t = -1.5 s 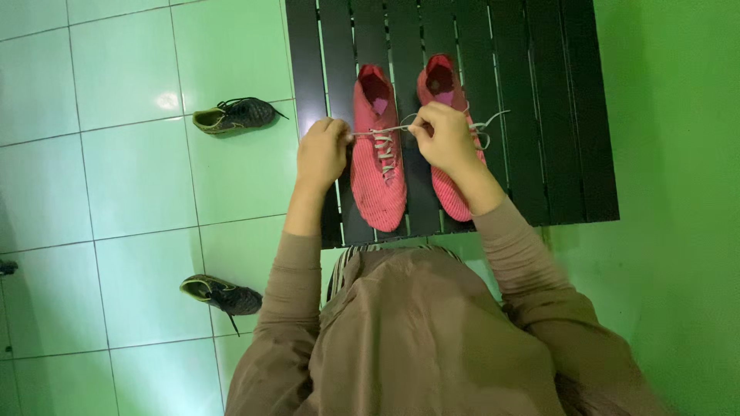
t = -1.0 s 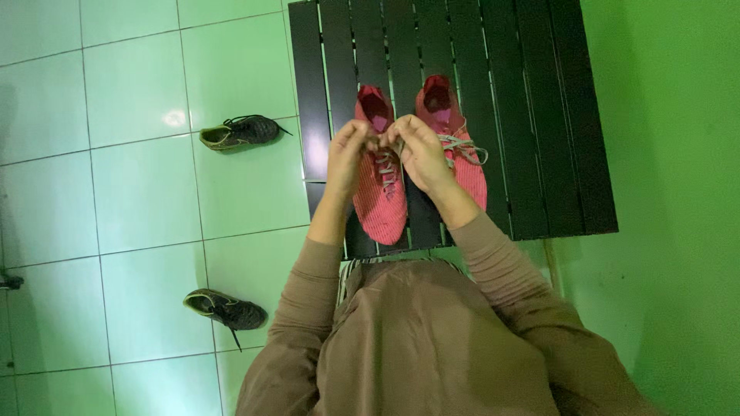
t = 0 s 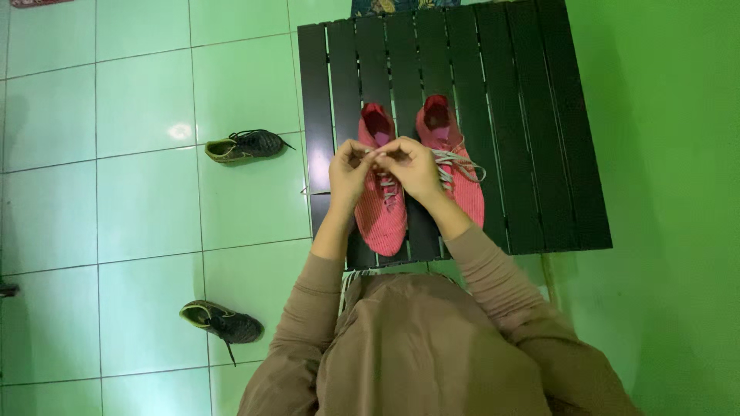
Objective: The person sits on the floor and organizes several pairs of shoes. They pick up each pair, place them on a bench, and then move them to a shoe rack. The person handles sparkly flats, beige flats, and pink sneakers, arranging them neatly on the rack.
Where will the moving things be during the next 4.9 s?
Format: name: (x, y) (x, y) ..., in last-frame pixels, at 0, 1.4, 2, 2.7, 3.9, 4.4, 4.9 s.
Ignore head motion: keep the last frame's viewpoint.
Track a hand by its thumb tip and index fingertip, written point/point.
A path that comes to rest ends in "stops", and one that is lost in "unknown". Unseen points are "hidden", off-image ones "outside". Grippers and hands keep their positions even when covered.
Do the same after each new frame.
left hand: (374, 152)/(369, 153) (371, 157)/(366, 158) (351, 159)/(349, 165) (340, 160)/(336, 165) (387, 208)/(361, 173) (374, 211)/(365, 198) (372, 226)/(355, 207)
right hand: (380, 158)/(380, 154) (376, 173)/(377, 162) (412, 145)/(415, 147) (412, 150)/(416, 151) (396, 179)/(398, 158) (425, 180)/(429, 165) (459, 196)/(478, 175)

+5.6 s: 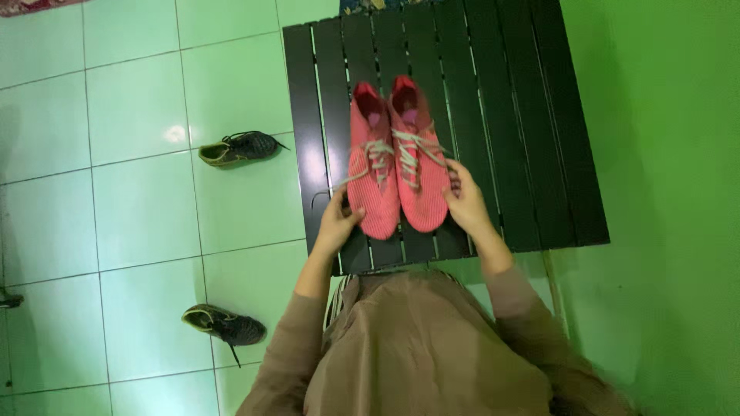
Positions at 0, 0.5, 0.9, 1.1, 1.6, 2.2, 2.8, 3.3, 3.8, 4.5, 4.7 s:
pink sneaker with white laces: (372, 163) (369, 152) (366, 156) (368, 155) (371, 155) (370, 157) (369, 158) (367, 159) (366, 147) (450, 137) (419, 120)
pink sneaker with white laces: (417, 156) (415, 146) (413, 148) (416, 147) (417, 148) (418, 149) (418, 150) (413, 152) (409, 148) (407, 91) (364, 105)
left hand: (364, 210)/(352, 183) (361, 200)/(343, 175) (369, 210)/(346, 178) (369, 210)/(346, 177) (365, 206)/(347, 181) (346, 200)/(333, 194) (367, 197)/(360, 186) (370, 163)/(340, 133) (342, 191)/(325, 172) (317, 190)/(309, 178) (313, 190)/(309, 176)
right hand: (443, 188)/(448, 162) (438, 183)/(450, 152) (434, 184)/(446, 161) (437, 183)/(446, 163) (440, 181)/(445, 164) (442, 182)/(447, 165) (441, 184)/(447, 167) (435, 185)/(444, 166) (366, 87)/(394, 84) (363, 159)/(362, 149) (380, 191)/(377, 184)

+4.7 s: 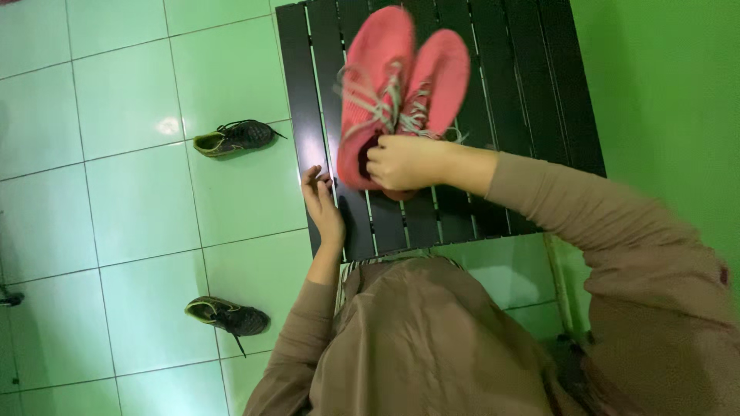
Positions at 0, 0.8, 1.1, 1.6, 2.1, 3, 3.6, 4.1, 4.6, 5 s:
pink sneaker with white laces: (430, 106) (414, 146) (413, 148) (413, 144) (442, 101) (439, 113) (419, 146) (422, 148) stops
pink sneaker with white laces: (375, 92) (360, 154) (361, 149) (357, 148) (361, 102) (367, 116) (370, 148) (374, 149) (377, 141) (377, 142)
left hand: (320, 182)/(314, 168) (351, 184)/(337, 167) (338, 165)/(334, 150) (356, 179)/(329, 152) (359, 156)/(323, 117) (364, 157)/(332, 121) (364, 168)/(347, 144) (372, 172)/(349, 153) (434, 194)/(401, 188) (417, 202)/(390, 176)
right hand: (390, 182)/(387, 174) (423, 169)/(418, 142) (438, 140)/(441, 121) (430, 148)/(441, 113) (461, 118)/(486, 71) (460, 121)/(481, 75) (434, 144)/(442, 115) (439, 143)/(447, 116) (432, 135)/(420, 120) (414, 142)/(400, 130)

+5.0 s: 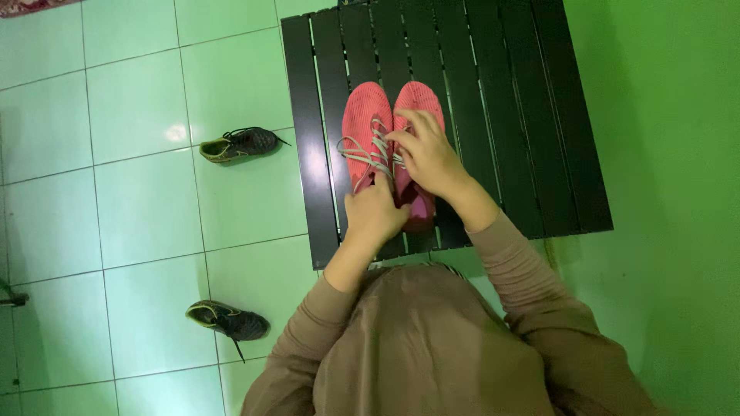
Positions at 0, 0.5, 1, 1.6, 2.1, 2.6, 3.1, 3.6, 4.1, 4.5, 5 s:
pink sneaker with white laces: (417, 154) (405, 174) (403, 178) (402, 157) (405, 150) (409, 163) (407, 159) (438, 159) (506, 260) (602, 348) outside
pink sneaker with white laces: (369, 149) (363, 146) (360, 150) (363, 170) (360, 161) (365, 171) (358, 163) (374, 160) (449, 241) (564, 324) (656, 402)
left hand: (407, 209)/(381, 182) (344, 201)/(346, 189) (343, 204)/(333, 180) (346, 190)/(320, 177) (369, 208)/(337, 185) (372, 227)/(348, 201) (358, 226)/(340, 191) (362, 246)/(345, 194) (411, 318)/(408, 263) (497, 379)/(509, 323) outside/(598, 388)
right hand: (404, 149)/(390, 137) (375, 200)/(352, 177) (362, 203)/(357, 198) (365, 123)/(368, 119) (431, 131)/(442, 105) (436, 201)/(441, 177) (430, 203)/(438, 175) (455, 227)/(472, 195) (505, 332)/(531, 303) (578, 415)/(612, 397) outside

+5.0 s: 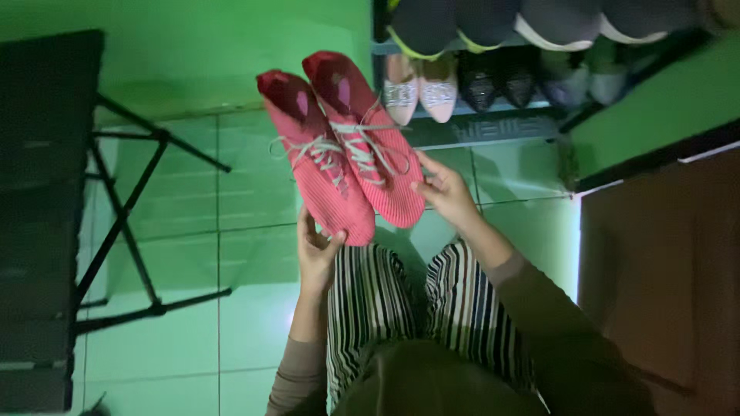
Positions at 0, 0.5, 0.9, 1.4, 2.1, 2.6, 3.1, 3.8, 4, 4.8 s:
pink sneaker with white laces: (368, 143) (444, 177) (514, 176) (571, 94) (578, 65) (571, 65) (562, 69) (553, 74) (538, 140) (538, 140)
pink sneaker with white laces: (318, 162) (401, 194) (472, 182) (530, 95) (533, 77) (532, 77) (527, 72) (526, 72) (520, 142) (520, 142)
left hand: (345, 233)/(312, 200) (443, 236)/(409, 202) (524, 219)/(497, 185) (555, 126)/(545, 99) (560, 100)/(541, 89) (558, 103)/(545, 91) (563, 85)/(542, 72) (570, 80)/(547, 62) (566, 95)/(548, 71) (452, 227)/(419, 207)
right hand: (415, 186)/(417, 153) (501, 197)/(496, 168) (588, 190)/(577, 166) (623, 114)/(618, 90) (619, 72)/(623, 52) (608, 74)/(608, 70) (606, 68)/(602, 63) (597, 65)/(596, 58) (587, 80)/(614, 53) (464, 207)/(454, 174)

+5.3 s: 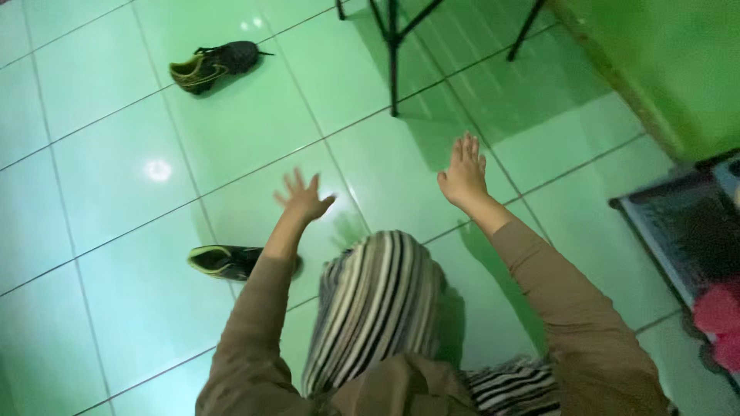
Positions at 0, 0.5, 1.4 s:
black sneaker with yellow-green trim: (237, 262) (251, 246) (253, 119)
left hand: (336, 200)/(317, 173) (259, 249)/(241, 237) (253, 133)/(237, 116)
right hand: (441, 173)/(460, 139) (379, 144)/(390, 111) (308, 139)/(310, 123)

